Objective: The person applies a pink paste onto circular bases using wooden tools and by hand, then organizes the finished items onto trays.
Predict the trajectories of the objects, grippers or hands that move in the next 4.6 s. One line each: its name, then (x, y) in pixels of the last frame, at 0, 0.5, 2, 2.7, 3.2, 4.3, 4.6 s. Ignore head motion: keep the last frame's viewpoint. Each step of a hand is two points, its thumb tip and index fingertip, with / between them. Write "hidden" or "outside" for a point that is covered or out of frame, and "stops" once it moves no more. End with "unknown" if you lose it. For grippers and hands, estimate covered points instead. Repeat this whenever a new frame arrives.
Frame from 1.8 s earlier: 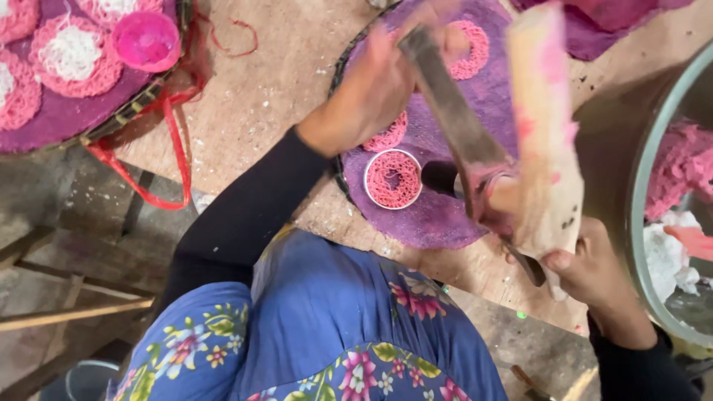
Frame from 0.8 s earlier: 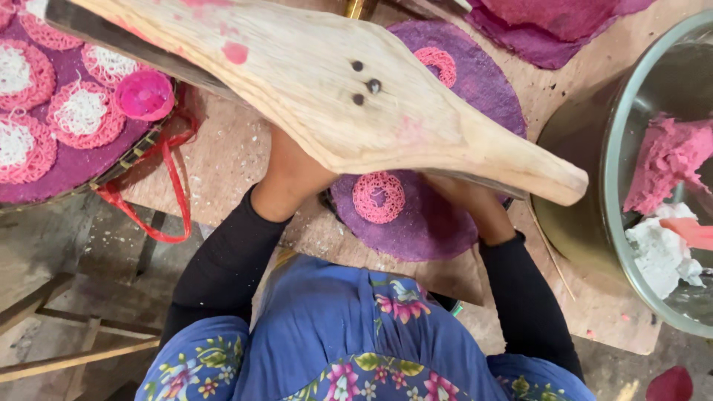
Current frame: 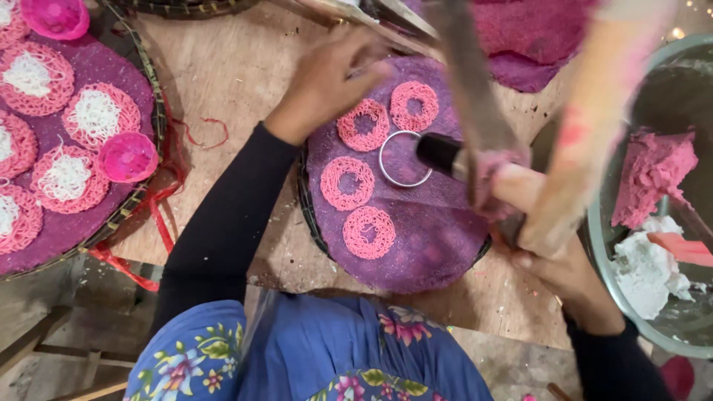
light wooden press plunger: (568, 156) (628, 181) (400, 176) (373, 201) (391, 202) (416, 161) (375, 187)
press barrel with dark wooden handle: (485, 162) (511, 185) (359, 214) (338, 213) (363, 215) (378, 180) (323, 199)
round tray lined with purple cloth: (399, 175) (404, 179) (356, 222) stops
left hand: (381, 96)/(374, 66) (363, 65)/(356, 60) (173, 130)/(258, 109) (199, 134)/(240, 164) (240, 142)/(271, 167) (188, 128)/(271, 106) (376, 219)/(362, 175)
right hand: (513, 258)/(500, 213) (528, 285)/(507, 251) (475, 221)/(443, 233) (431, 225)/(431, 220) (449, 224)/(470, 231) (450, 212)/(465, 220) (453, 205)/(427, 220)

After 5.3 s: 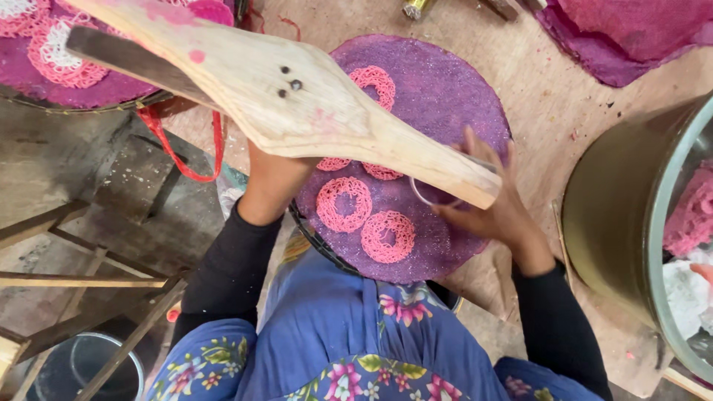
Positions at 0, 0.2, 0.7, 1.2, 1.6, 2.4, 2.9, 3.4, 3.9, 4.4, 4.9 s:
light wooden press plunger: (295, 100) (307, 95) (483, 151) (637, 145) (634, 215) (494, 173) (470, 179) (490, 182) (475, 169) (504, 175) (526, 174)
press barrel with dark wooden handle: (189, 87) (199, 79) (428, 166) (577, 133) (563, 201) (462, 180) (437, 182) (452, 180) (422, 143) (459, 146) (479, 138)
round tray lined with purple cloth: (401, 158) (401, 158) (401, 158) (397, 158) (424, 149) (429, 153) stops
left hand: (331, 129)/(310, 91) (341, 132)/(322, 92) (386, 196)/(395, 152) (297, 178)/(274, 153) (333, 90)/(315, 81) (423, 21)/(435, 67) (389, 50)/(395, 94) (411, 65)/(408, 104) (392, 51)/(437, 62) (447, 174)/(449, 182) (438, 175)/(459, 139)
right hand: (432, 212)/(457, 139) (423, 226)/(437, 163) (425, 235)/(433, 205) (545, 168)/(535, 160) (517, 233)/(521, 223) (526, 217)/(503, 248) (492, 220)/(501, 255) (514, 223)/(537, 244) (500, 219)/(514, 216) (514, 228)/(515, 215) (536, 233)/(527, 221)

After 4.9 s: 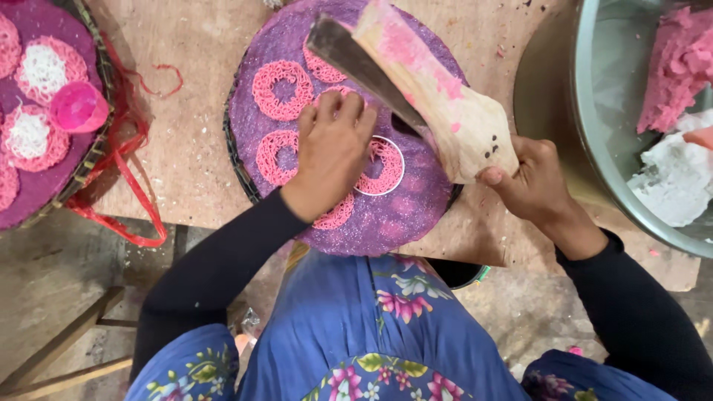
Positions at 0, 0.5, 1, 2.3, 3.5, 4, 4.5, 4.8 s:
light wooden press plunger: (451, 111) (342, 175) (489, 160) (603, 223) (358, 110) (361, 123) (356, 119) (335, 103)
press barrel with dark wooden handle: (390, 95) (269, 138) (376, 225) (339, 216) (233, 158) (237, 162) (241, 161) (213, 170)
left hand: (371, 147)/(373, 104) (427, 185)/(433, 176) (382, 200)/(371, 169) (363, 194)/(362, 166) (302, 154)/(277, 118) (293, 138)/(276, 87) (285, 106)/(287, 54) (263, 105)/(293, 80)
right hand: (478, 169)/(477, 157) (416, 185)/(477, 127) (442, 125)/(482, 88) (638, 217)/(637, 232) (485, 145)/(474, 120) (507, 143)/(473, 129) (486, 155)/(464, 135) (510, 154)/(507, 106)

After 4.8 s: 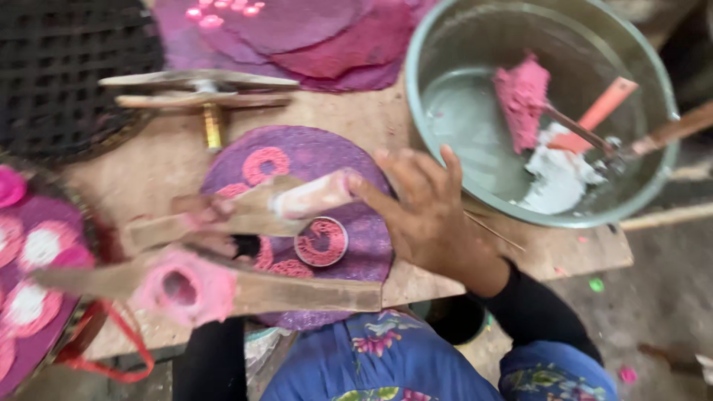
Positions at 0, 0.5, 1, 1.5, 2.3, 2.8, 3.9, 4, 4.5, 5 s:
light wooden press plunger: (273, 206) (238, 195) (228, 203) (234, 204) (292, 123) (282, 128) (287, 90) (280, 79) (336, 119) (361, 226)
press barrel with dark wooden handle: (184, 286) (213, 320) (223, 327) (231, 324) (341, 179) (353, 201) (303, 152) (301, 115) (178, 164) (235, 180)
wooden dough spatula: (577, 129) (545, 112) (554, 93) (526, 103) (516, 195) (395, 182) (391, 188) (406, 198) (553, 131) (577, 159)
left hand: (215, 224)/(237, 200) (192, 233)/(239, 238) (193, 243)/(236, 233) (196, 234)/(228, 219) (342, 144)/(318, 132) (335, 161)/(330, 146) (326, 118)/(296, 110) (310, 112)/(282, 102) (244, 169)/(216, 132) (271, 182)/(262, 127)
right hand: (392, 201)/(366, 174) (546, 123)/(548, 122) (566, 85)/(576, 88) (528, 147)/(531, 128) (546, 214)/(521, 208) (408, 202)/(411, 179) (414, 219)/(421, 202) (439, 228)/(439, 211) (570, 145)/(572, 148) (424, 210)/(375, 227)

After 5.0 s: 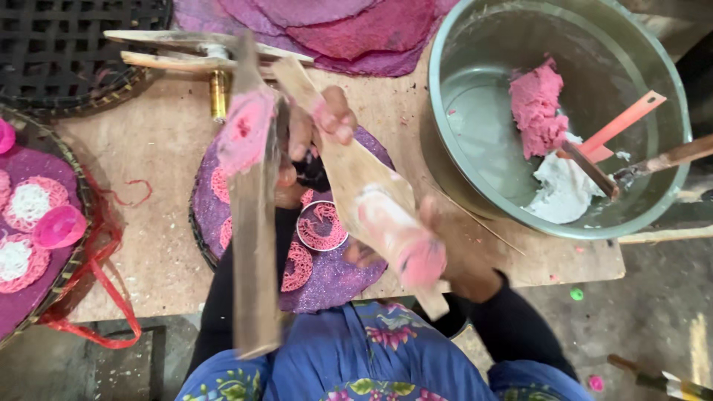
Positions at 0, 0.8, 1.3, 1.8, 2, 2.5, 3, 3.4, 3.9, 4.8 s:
light wooden press plunger: (373, 212) (469, 160) (378, 225) (277, 328) (287, 335) (287, 347) (332, 273) (368, 153) (363, 171) (342, 202)
press barrel with dark wooden handle: (251, 150) (310, 215) (335, 247) (304, 274) (315, 281) (307, 286) (305, 225) (321, 190) (333, 197) (320, 218)
left hand: (288, 157)/(283, 99) (349, 234)/(322, 189) (367, 280)/(356, 248) (346, 275)/(343, 220) (358, 231)/(351, 225) (360, 252)/(359, 223) (364, 259)/(369, 216) (317, 251)/(331, 164) (192, 115)/(238, 116) (207, 149)/(243, 131)
right hand: (439, 202)/(383, 215) (438, 244)/(468, 129) (363, 301)/(387, 200) (356, 252)/(340, 215) (351, 259)/(336, 235) (471, 125)/(457, 122) (531, 116)/(535, 92) (428, 236)/(389, 224) (435, 194)/(428, 210) (392, 218)/(406, 245)

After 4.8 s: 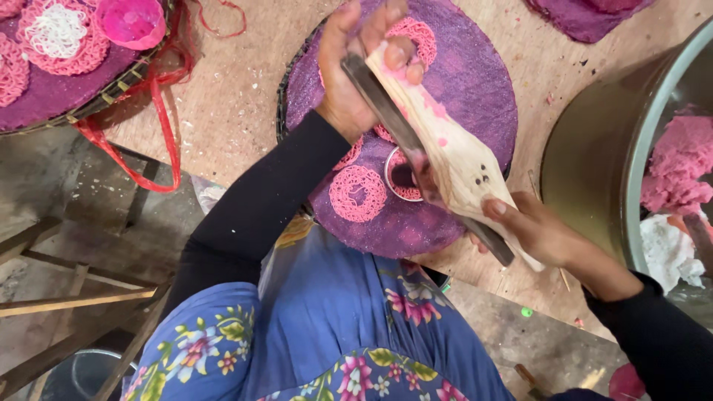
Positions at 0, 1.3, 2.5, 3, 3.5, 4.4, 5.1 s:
light wooden press plunger: (457, 162) (458, 107) (440, 91) (429, 86) (413, 77) (406, 90) (560, 254)
press barrel with dark wooden handle: (421, 165) (396, 149) (386, 141) (381, 137) (371, 131) (362, 138) (468, 200)
white ring mold: (410, 174) (410, 174) (410, 174) (411, 175) (413, 174) (410, 231) (414, 237)
left hand: (348, 11)/(402, 13) (445, 182)/(423, 99) (408, 164)/(400, 106) (399, 163)/(393, 102) (391, 158)/(383, 90) (398, 157)/(386, 108) (397, 219)/(400, 199)
right hand: (490, 203)/(478, 233) (431, 218)/(418, 207) (424, 204)/(414, 185) (414, 197)/(405, 185) (404, 203)/(426, 147) (392, 260)/(435, 204) (433, 285)/(444, 236)

